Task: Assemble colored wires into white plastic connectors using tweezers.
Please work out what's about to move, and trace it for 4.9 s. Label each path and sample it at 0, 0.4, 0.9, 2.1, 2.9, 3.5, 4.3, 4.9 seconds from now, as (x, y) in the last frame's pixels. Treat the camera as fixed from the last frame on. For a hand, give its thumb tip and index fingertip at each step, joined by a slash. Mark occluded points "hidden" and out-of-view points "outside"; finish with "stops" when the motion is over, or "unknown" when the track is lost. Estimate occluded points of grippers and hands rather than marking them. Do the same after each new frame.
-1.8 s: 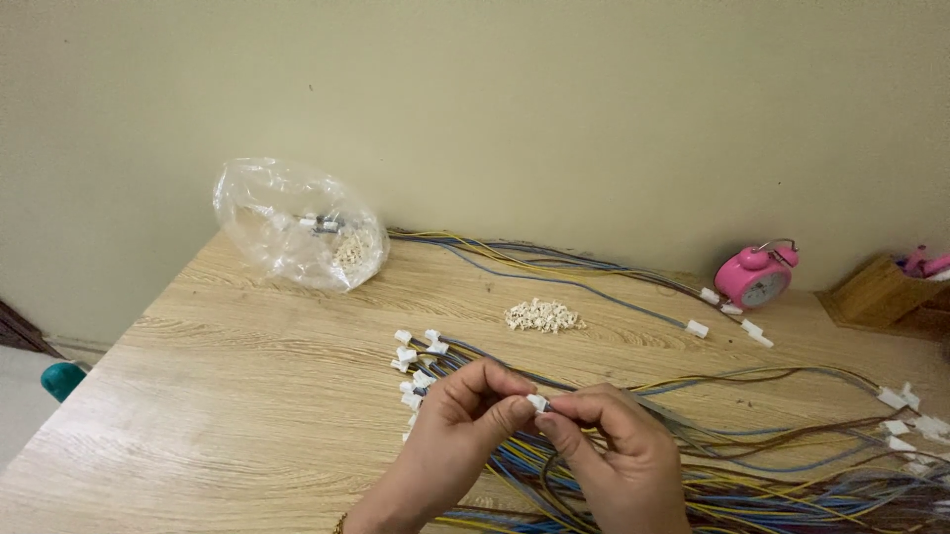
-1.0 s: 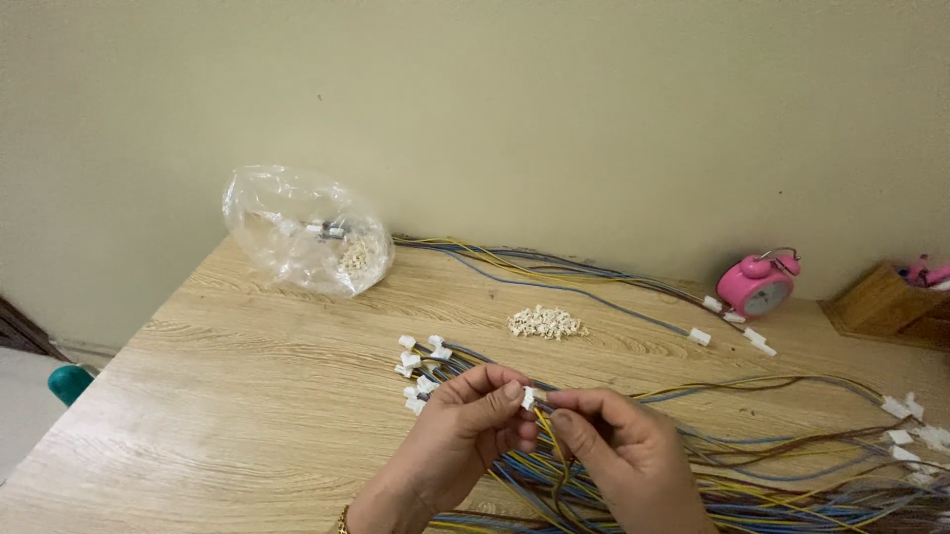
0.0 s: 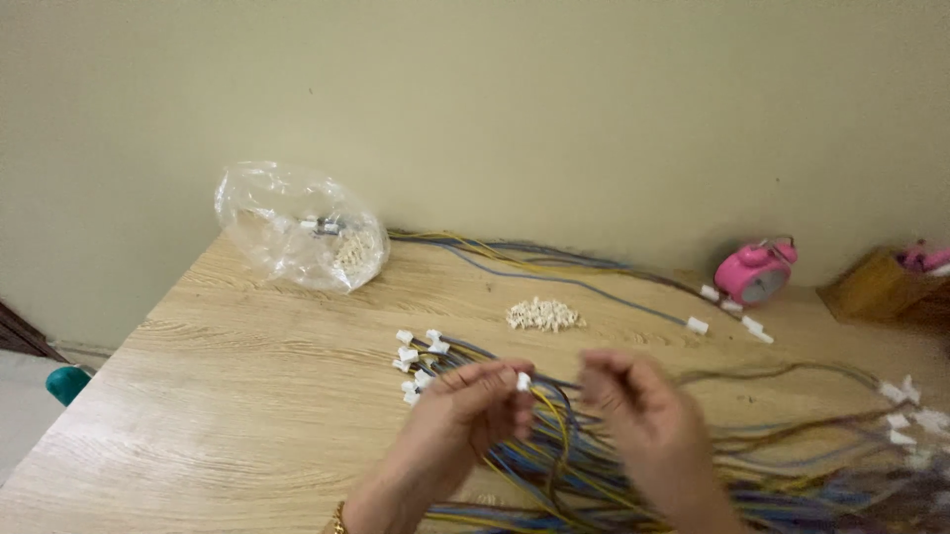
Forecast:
white connector with colored wires: (524, 381) (437, 382) (445, 380) (436, 378) (445, 371) (458, 383) (467, 391) (465, 391)
small cream plastic clip: hidden hidden hidden (562, 334) (489, 423) (483, 413) (474, 399) (475, 398)
left hand: (504, 373)/(524, 369) (426, 377)/(440, 368) (431, 376)/(446, 367) (422, 376)/(438, 366) (430, 371)/(445, 360) (447, 385)/(458, 371) (456, 397)/(466, 385) (451, 395)/(463, 383)
right hand: (596, 384)/(588, 364) (587, 342)/(587, 333) (544, 332)/(563, 333) (574, 337)/(578, 330) (503, 408)/(486, 405) (496, 396)/(479, 388) (483, 404)/(477, 392) (479, 404)/(468, 393)

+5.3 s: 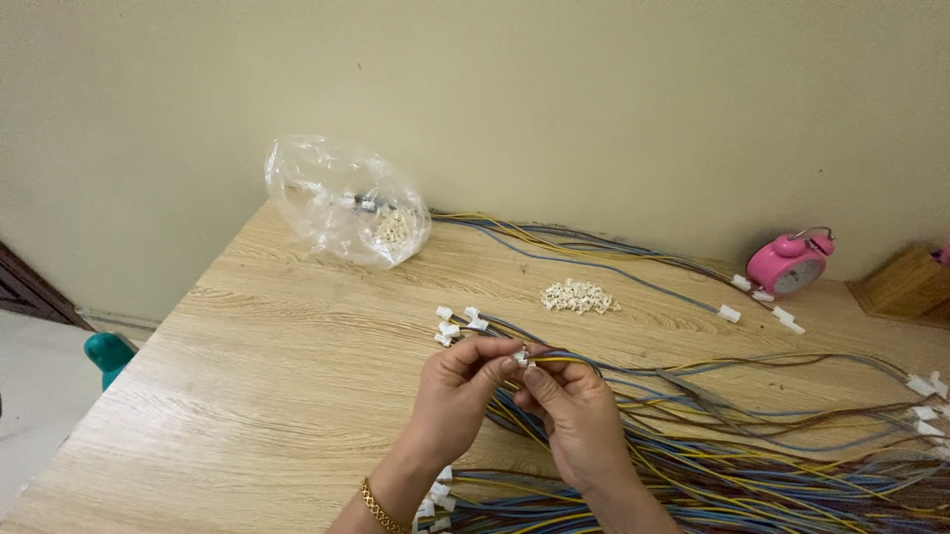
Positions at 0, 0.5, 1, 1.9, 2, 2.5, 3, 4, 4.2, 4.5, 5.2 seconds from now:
right hand: (533, 371)/(524, 361) (531, 373)/(522, 362) (526, 374)/(522, 365) (521, 382)/(519, 365) (520, 381)/(520, 364) (524, 375)/(524, 369) (538, 363)/(528, 362) (547, 358)/(535, 367) (544, 360)/(532, 363) (540, 362)/(527, 364) (547, 367)/(551, 349)

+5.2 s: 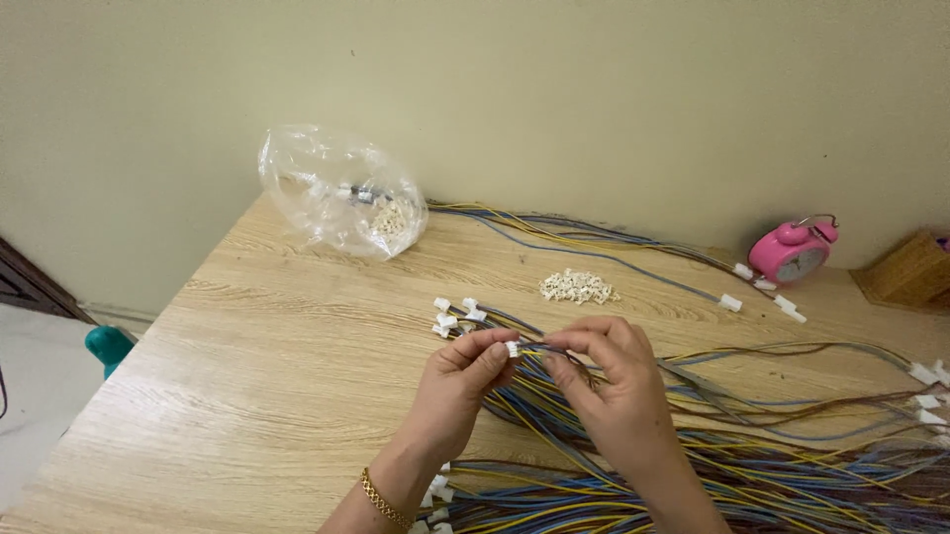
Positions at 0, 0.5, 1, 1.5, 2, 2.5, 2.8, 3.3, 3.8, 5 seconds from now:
white connector with colored wires: (514, 349) (519, 352) (528, 349) (531, 354) (529, 362) (527, 367) (530, 386) (541, 408) (438, 445) hidden
left hand: (502, 347)/(515, 339) (507, 349)/(522, 341) (519, 356)/(527, 337) (523, 366)/(528, 339) (524, 370)/(526, 353) (524, 375)/(527, 367) (526, 395)/(535, 370) (532, 421)/(541, 395) (436, 455)/(443, 438) (442, 469)/(449, 460)
right hand: (548, 361)/(553, 343) (538, 366)/(539, 353) (543, 361)/(544, 352) (547, 362)/(542, 344) (546, 367)/(539, 351) (542, 375)/(537, 358) (541, 405)/(544, 381) (558, 429)/(560, 403) (637, 454)/(636, 431) (632, 309)/(635, 299)

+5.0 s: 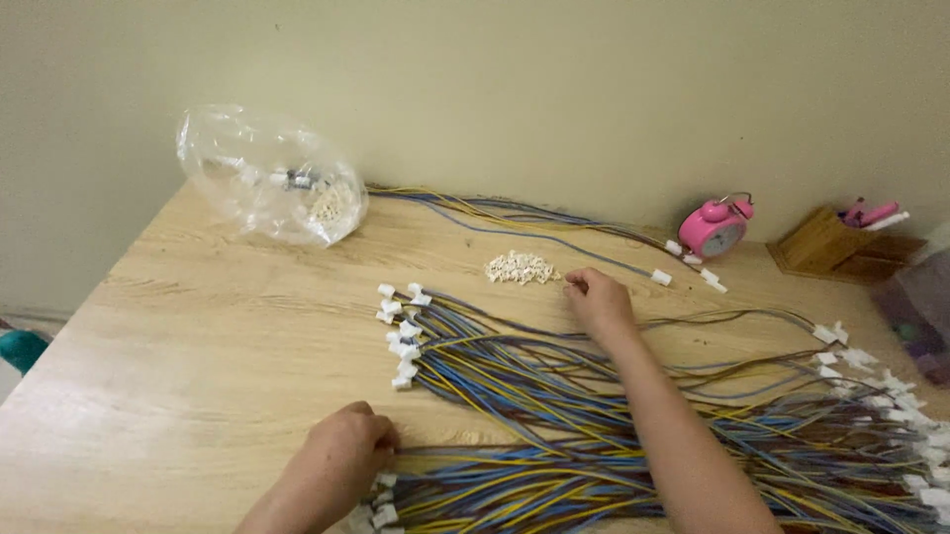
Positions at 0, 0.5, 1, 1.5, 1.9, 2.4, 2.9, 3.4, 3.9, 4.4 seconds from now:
white connector with colored wires: hidden (414, 352) (425, 349) (430, 348) (435, 353) (439, 357) (447, 364) (434, 354) stops
small cream plastic clip: (566, 283) (559, 277) (558, 291) (500, 346) (478, 363) (486, 345) (485, 328) (480, 365) (480, 371) hidden
left hand: (389, 450)/(396, 440) (414, 394)/(424, 382) (419, 353)/(428, 334) (422, 350)/(432, 336) (428, 354)/(439, 342) (431, 356)/(444, 346) (434, 358)/(448, 350) (423, 352)/(431, 342) stops
right hand: (570, 285)/(572, 276) (564, 281)/(568, 284) (562, 287)/(565, 280) (508, 350)/(501, 335) (478, 374)/(475, 355) (485, 356)/(482, 340) (487, 342)/(485, 323) (480, 379)/(481, 358) (485, 382)/(476, 363) (495, 368)/(485, 354)

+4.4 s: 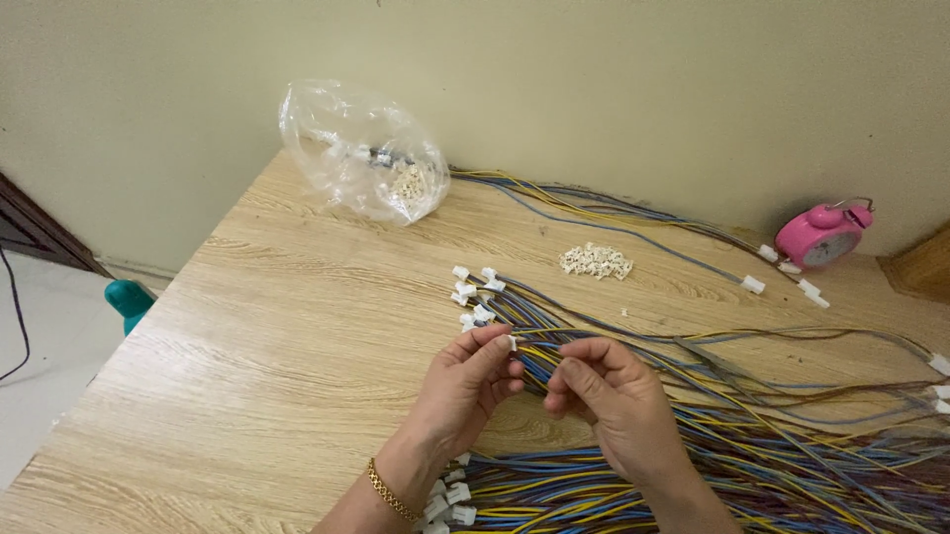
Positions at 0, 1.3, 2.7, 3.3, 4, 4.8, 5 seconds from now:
white connector with colored wires: (512, 343) (530, 350) (531, 350) (530, 351) (540, 361) (507, 342) (509, 343)
left hand: (500, 341)/(508, 331) (528, 356)/(532, 345) (523, 353)/(528, 341) (520, 354)/(527, 344) (529, 363)/(536, 353) (496, 341)/(505, 332) (498, 343)/(507, 333)
right hand: (575, 366)/(564, 350) (557, 348)/(546, 348) (544, 358)/(538, 354) (547, 363)/(541, 351) (550, 373)/(542, 363) (629, 322)/(633, 308) (625, 317)/(629, 312)

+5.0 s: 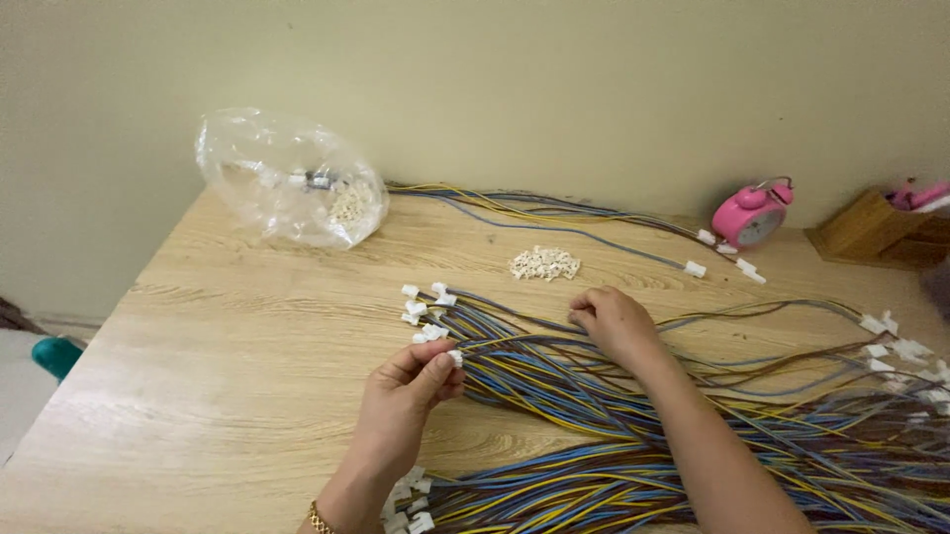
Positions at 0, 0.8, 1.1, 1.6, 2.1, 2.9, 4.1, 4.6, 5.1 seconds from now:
white connector with colored wires: (456, 357) (458, 352) (462, 354) (470, 361) (472, 361) (466, 356) (432, 486) hidden hidden
white connector with colored wires: hidden hidden hidden hidden hidden hidden (430, 388) (452, 397) (447, 382)
small cream plastic clip: (563, 321) (479, 387) (469, 381) hidden hidden hidden hidden hidden hidden
left hand: (444, 359)/(453, 347) (445, 353)/(453, 343) (450, 356)/(458, 346) (462, 366)/(468, 352) (466, 369)/(471, 355) (460, 360)/(463, 348) (433, 500)/(435, 478) (456, 402)/(462, 399) (441, 379)/(453, 375)
right hand: (573, 315)/(578, 309) (492, 392)/(480, 376) (476, 388)/(468, 379) (487, 371)/(477, 364) (482, 371)/(474, 366) (480, 360)/(467, 364) unknown

